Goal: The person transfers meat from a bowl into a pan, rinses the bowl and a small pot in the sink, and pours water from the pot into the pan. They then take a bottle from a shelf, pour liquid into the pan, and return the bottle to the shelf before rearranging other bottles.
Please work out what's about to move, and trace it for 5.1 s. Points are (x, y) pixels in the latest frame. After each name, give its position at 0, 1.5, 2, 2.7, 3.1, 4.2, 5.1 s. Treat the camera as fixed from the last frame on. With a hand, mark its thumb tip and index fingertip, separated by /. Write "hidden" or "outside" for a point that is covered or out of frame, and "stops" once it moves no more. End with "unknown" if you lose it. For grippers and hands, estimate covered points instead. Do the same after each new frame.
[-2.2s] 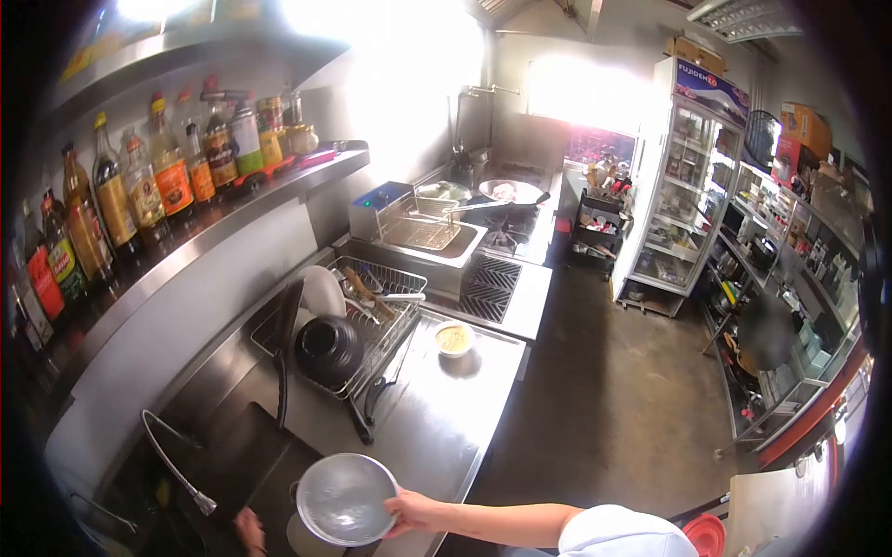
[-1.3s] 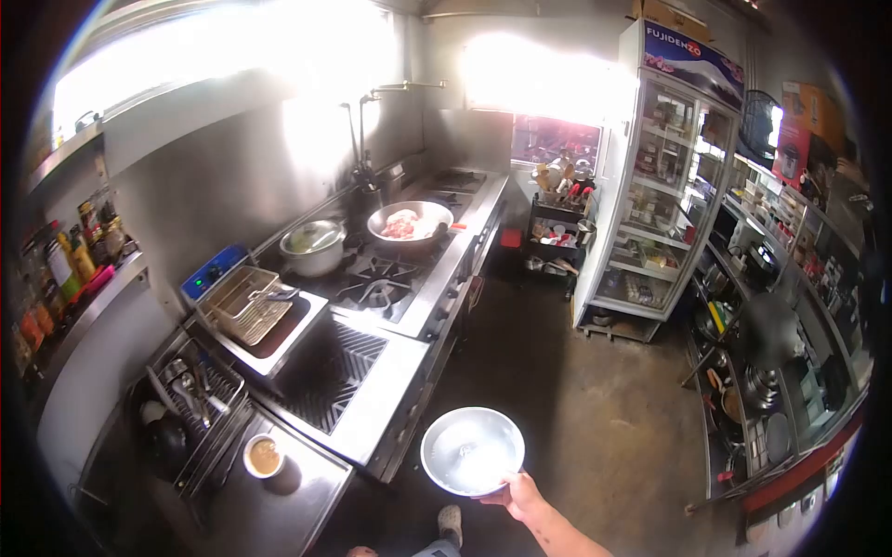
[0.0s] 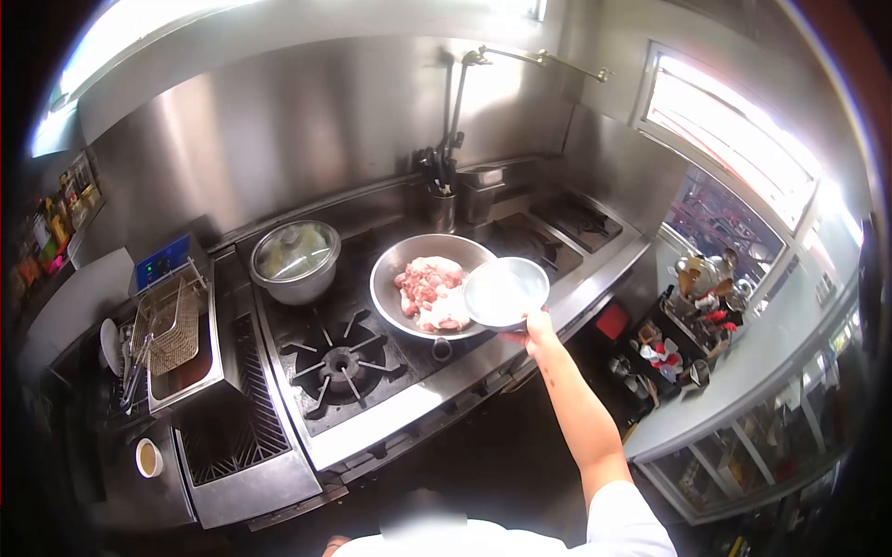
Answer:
small aluminium bowl: (506, 292) (459, 213) (476, 205) (268, 525) outside (73, 464) (78, 467)
left hand: (348, 532)/(354, 532) (437, 347)/(420, 332) (402, 451)/(400, 453) outside outside unknown
right hand: (521, 307)/(526, 295) (482, 218)/(483, 187) (491, 220)/(484, 216) (289, 516)/(291, 523) (179, 548)/outside (77, 467)/(81, 469) (72, 407)/(72, 402)

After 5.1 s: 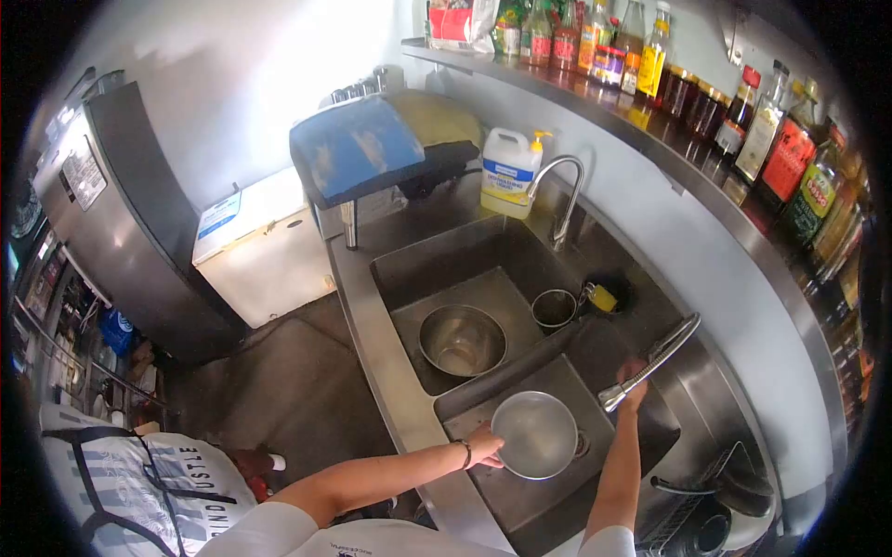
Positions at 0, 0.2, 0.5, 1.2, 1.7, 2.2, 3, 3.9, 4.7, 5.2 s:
small aluminium bowl: (534, 434) (542, 429) (557, 436) (586, 435) (577, 449) (573, 449) (596, 442) (570, 434) (559, 439) (567, 433)
large stainless steel mixing bowl: (461, 341) (461, 341) (461, 341) (461, 341) (462, 342) (466, 304) (512, 440) (577, 395) stops
left hand: (502, 440)/(504, 423) (512, 437)/(510, 418) (537, 428)/(529, 415) (444, 353)/(428, 347) (450, 343)/(438, 347) (444, 327)/(440, 318) (502, 430)/(504, 412) (537, 407)/(539, 409) (472, 382)/(464, 365) (472, 382)/(462, 368)
right hand: (623, 364)/(631, 360) (589, 392)/(580, 401) (582, 447)/(570, 434) (590, 464)/(593, 447) (580, 480)/(584, 460) (581, 480)/(584, 465) (611, 471)/(621, 453) (583, 460)/(594, 446) (568, 470)/(587, 437) (572, 461)/(575, 450)

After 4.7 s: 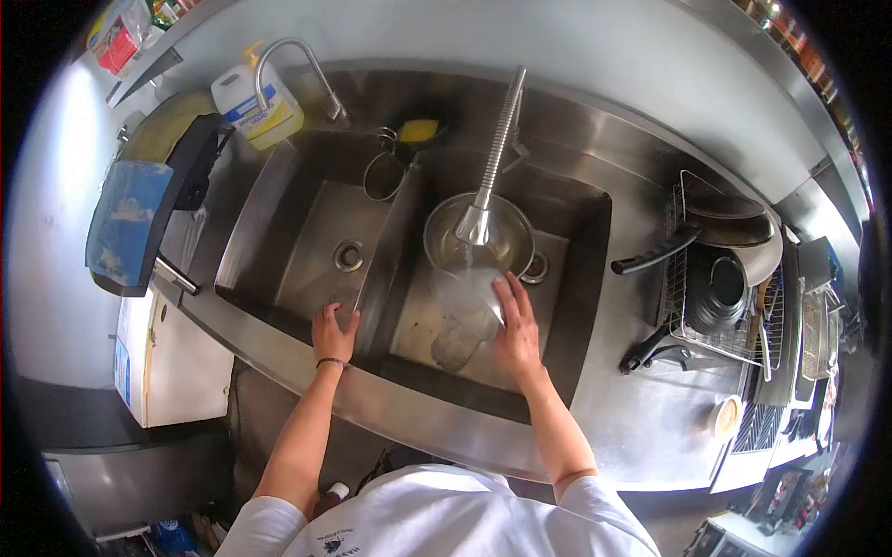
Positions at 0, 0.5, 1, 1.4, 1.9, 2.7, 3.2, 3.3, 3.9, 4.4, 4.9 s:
small aluminium bowl: (471, 301) (481, 284) (482, 289) stops
right hand: (510, 321)/(496, 277) (509, 308)/(506, 292) (513, 309)/(512, 298) (516, 310)/(514, 304) (518, 314)/(516, 305) (518, 314)/(517, 293) (517, 314)/(520, 288) (517, 313)/(520, 288) (516, 317)/(521, 291) stops

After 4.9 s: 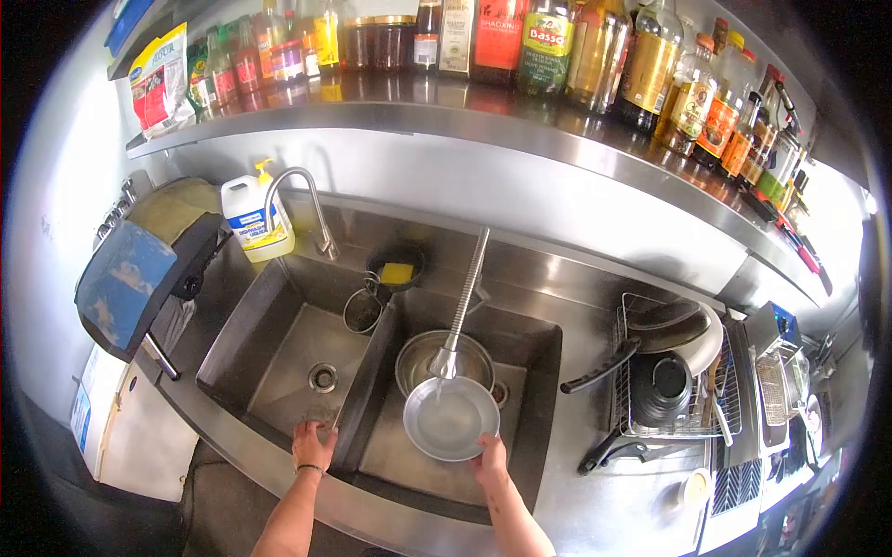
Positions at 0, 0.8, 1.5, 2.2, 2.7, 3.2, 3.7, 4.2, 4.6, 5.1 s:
left hand: (335, 428)/(320, 423) (334, 428)/(321, 422) (336, 428)/(321, 424) (334, 428)/(322, 422) (335, 428)/(320, 423) (334, 428)/(320, 423) (335, 428)/(320, 424) (335, 428)/(321, 423) (349, 430)/(333, 418) (419, 432)/(425, 420)

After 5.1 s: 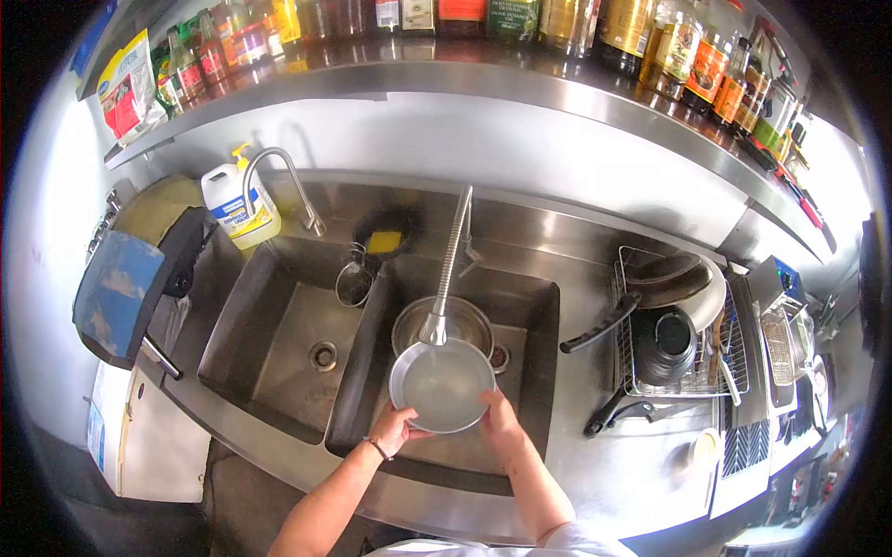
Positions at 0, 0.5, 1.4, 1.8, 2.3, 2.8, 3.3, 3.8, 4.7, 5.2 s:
small aluminium bowl: (442, 386) (426, 371) (445, 442) outside outside (821, 440) (835, 377) (838, 366) (851, 373) (826, 405)
left hand: (417, 404)/(422, 390) (404, 409)/(405, 385) (400, 466)/(409, 448) outside/(517, 533) outside/(696, 554) (816, 428)/(812, 427) (830, 370)/(829, 360) (836, 361)/(837, 346) (844, 374)/(853, 361) (816, 420)/(810, 415)
right hand: (482, 385)/(474, 368) (473, 268)/(472, 269) (503, 362)/(484, 351) outside/(569, 550) outside outside outside outside (780, 500)/(777, 501) (786, 481)/(783, 482)

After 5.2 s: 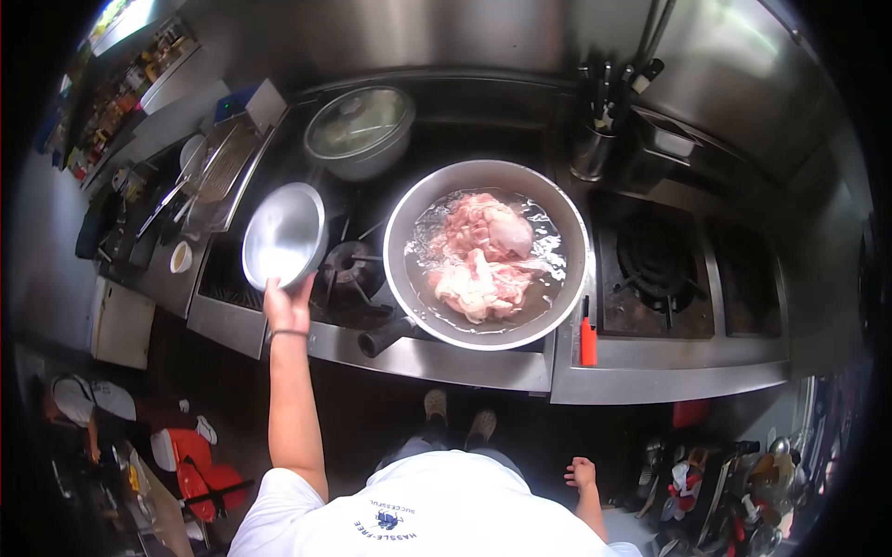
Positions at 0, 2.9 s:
small aluminium bowl: (284, 238) (184, 302)

